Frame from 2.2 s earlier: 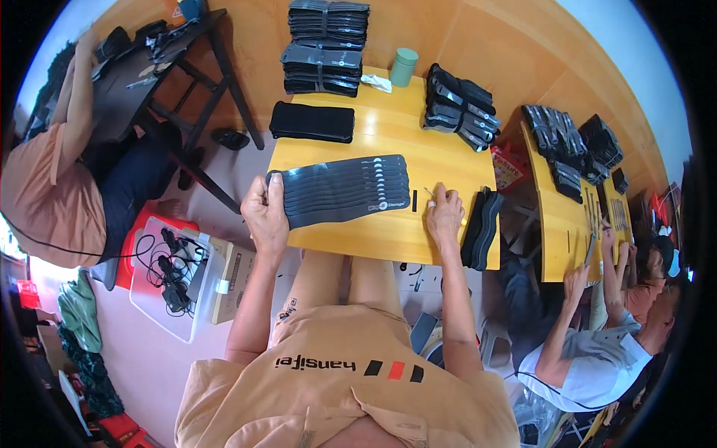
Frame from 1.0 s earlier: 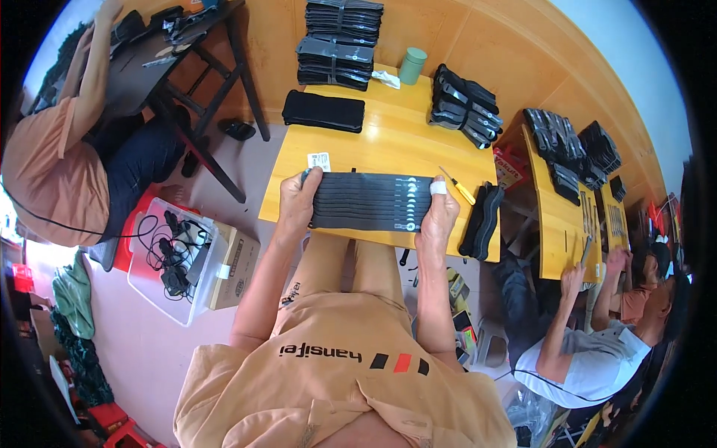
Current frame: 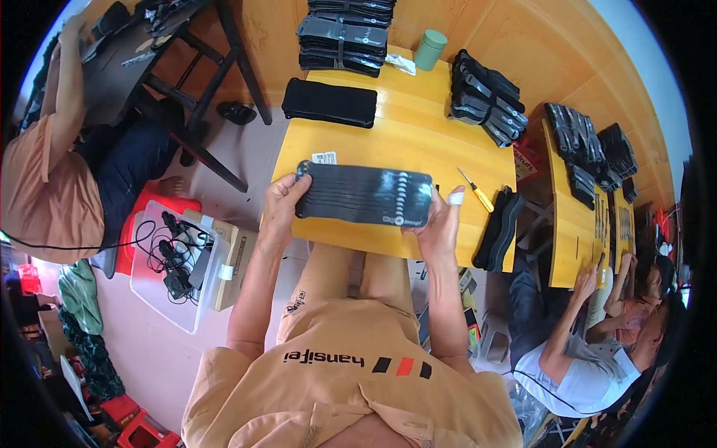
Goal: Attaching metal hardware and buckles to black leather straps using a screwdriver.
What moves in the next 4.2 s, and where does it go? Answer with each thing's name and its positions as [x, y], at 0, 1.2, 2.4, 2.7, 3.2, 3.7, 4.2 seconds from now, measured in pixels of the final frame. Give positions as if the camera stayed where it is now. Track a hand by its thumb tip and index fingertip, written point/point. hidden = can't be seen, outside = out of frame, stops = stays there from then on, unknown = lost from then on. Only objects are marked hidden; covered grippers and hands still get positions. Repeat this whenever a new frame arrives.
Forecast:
sheet of overlapped black straps: [364, 194] [336, 96] stops
bunch of black strap stacks: [499, 230] [499, 230] [499, 230] [499, 230] [496, 227] [503, 225] [447, 232]
left hand: [309, 176]/[319, 182] [294, 89]/[289, 89] [282, 97]/[272, 93] [251, 164]/[247, 158] [264, 198]/[260, 190] [425, 231]/[425, 218] [410, 231]/[409, 221]
right hand: [458, 185]/[418, 183] [382, 104]/[385, 99] [405, 144]/[399, 136] [497, 204]/[496, 194] [492, 233]/[515, 222] [494, 240]/[518, 217] [432, 255]/[440, 220]

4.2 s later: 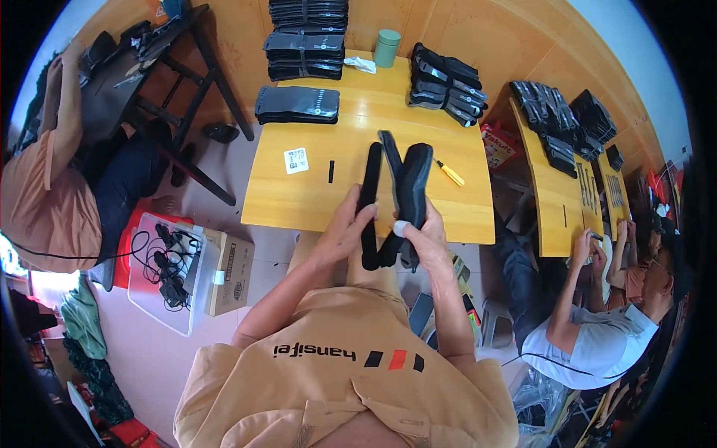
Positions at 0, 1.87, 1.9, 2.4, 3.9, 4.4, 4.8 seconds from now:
yellow-handled screwdriver: [448, 171] [448, 171] [448, 171] [448, 171] [438, 160] [378, 202] [402, 197]
bunch of black strap stacks: [411, 202] [478, 205] [478, 204] [467, 213] [466, 199] stops
narrow stack of black straps: [369, 205] [303, 212] [304, 212] [303, 214] [284, 225] [338, 223] [336, 178]
left hand: [373, 204]/[373, 196] [300, 215]/[303, 203] [301, 215]/[304, 203] [301, 217]/[304, 204] [284, 227]/[286, 216] [317, 234]/[327, 213] [307, 200]/[304, 177]
right hand: [399, 225]/[404, 193] [473, 209]/[494, 192] [473, 207]/[493, 190] [469, 174]/[478, 154] [440, 170]/[443, 156] [376, 212]/[365, 201] [376, 202]/[370, 189]

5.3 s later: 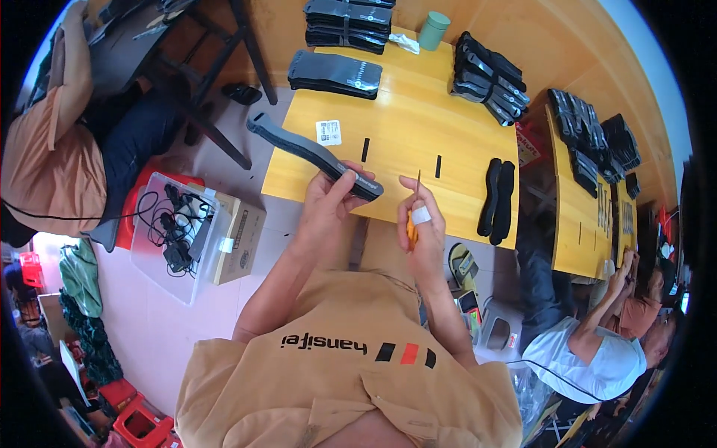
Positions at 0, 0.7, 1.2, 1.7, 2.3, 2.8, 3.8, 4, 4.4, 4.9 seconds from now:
yellow-handled screwdriver: [413, 215] [400, 215] [409, 211] [412, 213] [416, 236] [407, 243] [418, 232] [413, 224] [409, 222] [422, 220]
narrow stack of black straps: [316, 155] [331, 146] [342, 133] [346, 130] [352, 130] [347, 139] [363, 139] [355, 146] [383, 157] [380, 160]
left hand: [348, 172]/[358, 167] [371, 176]/[367, 163] [391, 173]/[382, 158] [393, 175]/[384, 159] [400, 190]/[390, 163] [402, 191]/[394, 169] [389, 181]/[388, 171] [395, 186]/[383, 166] [392, 218]/[390, 177] [385, 211]/[389, 185]
right hand: [412, 205]/[401, 183] [405, 227]/[397, 188] [416, 222]/[408, 186] [417, 219]/[408, 188] [413, 226]/[407, 191] [409, 224]/[407, 189] [411, 219]/[397, 193] [413, 215]/[399, 187] [426, 230]/[396, 209] [403, 224]/[395, 203]

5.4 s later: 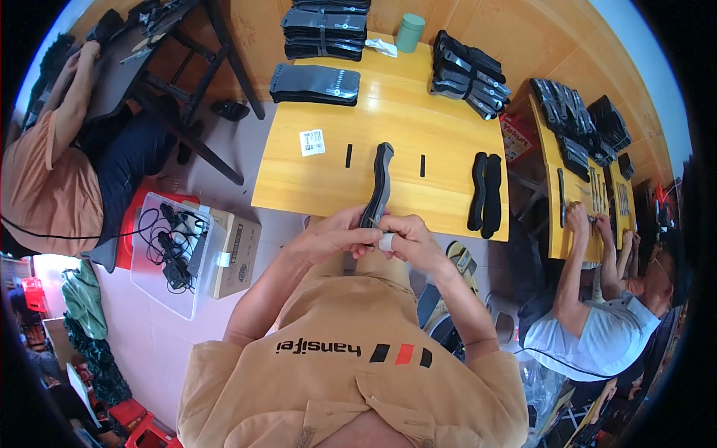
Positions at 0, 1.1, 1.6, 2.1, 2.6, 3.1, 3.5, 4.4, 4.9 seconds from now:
yellow-handled screwdriver: [384, 232] [430, 253] [543, 186] [499, 175] [461, 221] [454, 212] [442, 164] [440, 156] [437, 156]
narrow stack of black straps: [380, 188] [371, 233] [290, 229] [295, 169] stops
single black strap with logo: hidden [410, 216] [561, 149] [462, 147] [382, 202] [380, 198] [382, 156] stops
left hand: [378, 234]/[388, 218] [358, 252]/[368, 258] [279, 263]/[297, 273] [304, 188]/[291, 181] [350, 197]/[356, 198] [337, 184]/[345, 182] [343, 142]/[344, 142] stops
right hand: [378, 240]/[376, 245] [451, 194]/[445, 199] [574, 155]/[569, 164] [490, 170]/[491, 163] [442, 212]/[443, 201] [434, 209]/[432, 201] [426, 167]/[424, 165] [427, 159]/[426, 156] [425, 159]/[425, 156]

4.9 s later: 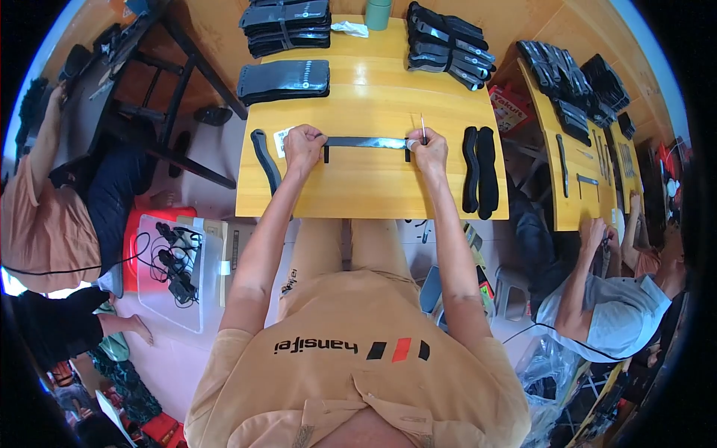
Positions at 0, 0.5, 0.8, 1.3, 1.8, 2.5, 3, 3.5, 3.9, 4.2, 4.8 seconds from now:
yellow-handled screwdriver: [423, 137] [422, 135] [421, 135] [423, 134] [442, 160] [350, 221] [355, 224] [362, 228] [359, 225] [362, 222] [360, 240]
narrow stack of black straps: [270, 168] [270, 168] [270, 168] [270, 168] [270, 168] [299, 178] [293, 171] [275, 171] [273, 175] [266, 190] [268, 189]
left hand: [324, 138]/[320, 138] [324, 137]/[320, 137] [325, 137]/[321, 137] [322, 138]/[312, 131] [261, 149]/[253, 159] [307, 176]/[305, 183] [317, 185]/[326, 177] [320, 195]/[319, 178] [319, 197]/[316, 179] [329, 205]/[320, 185] [327, 207]/[318, 190]
right hand: [410, 141]/[411, 138] [411, 139]/[411, 137] [411, 140]/[411, 138] [411, 143]/[416, 142] [427, 160]/[425, 158] [326, 224]/[331, 201] [378, 220]/[364, 198] [374, 238]/[361, 196] [375, 240]/[356, 198] [371, 235]/[355, 195] [372, 236]/[348, 197]

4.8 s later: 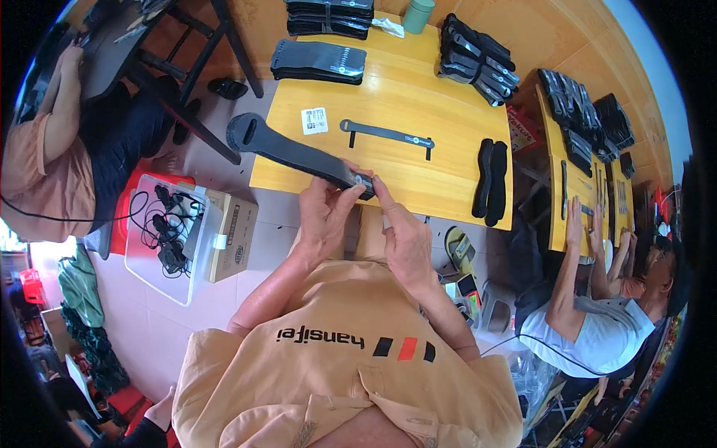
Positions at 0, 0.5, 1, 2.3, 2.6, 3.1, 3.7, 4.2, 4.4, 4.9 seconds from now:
yellow-handled screwdriver: [383, 224] [379, 238] [375, 232] [388, 245] [398, 247] [411, 273] [408, 241] [557, 176] [548, 182] [522, 200]
narrow stack of black straps: [303, 157] [296, 153] [313, 144] [374, 191] [386, 192] [402, 222] [402, 209] [353, 238] [296, 176] [296, 147]
single black strap with logo: hidden hidden hidden hidden hidden [390, 255] [394, 238] [538, 129] [544, 135] [482, 147]
left hand: [358, 186]/[352, 168] [346, 181]/[341, 164] [347, 172]/[347, 161] [371, 249]/[377, 239] [389, 251]/[396, 231] [377, 269]/[392, 252] [387, 247]/[396, 242] [313, 280]/[333, 276] [292, 207]/[307, 206] [308, 172]/[295, 162]
right hand: [392, 223]/[378, 180] [369, 217]/[362, 186] [374, 218]/[366, 188] [373, 256]/[387, 244] [381, 259]/[386, 260] [400, 251]/[408, 262] [399, 231]/[402, 240] [566, 135]/[562, 141] [560, 132]/[555, 137] [527, 164]/[525, 157]

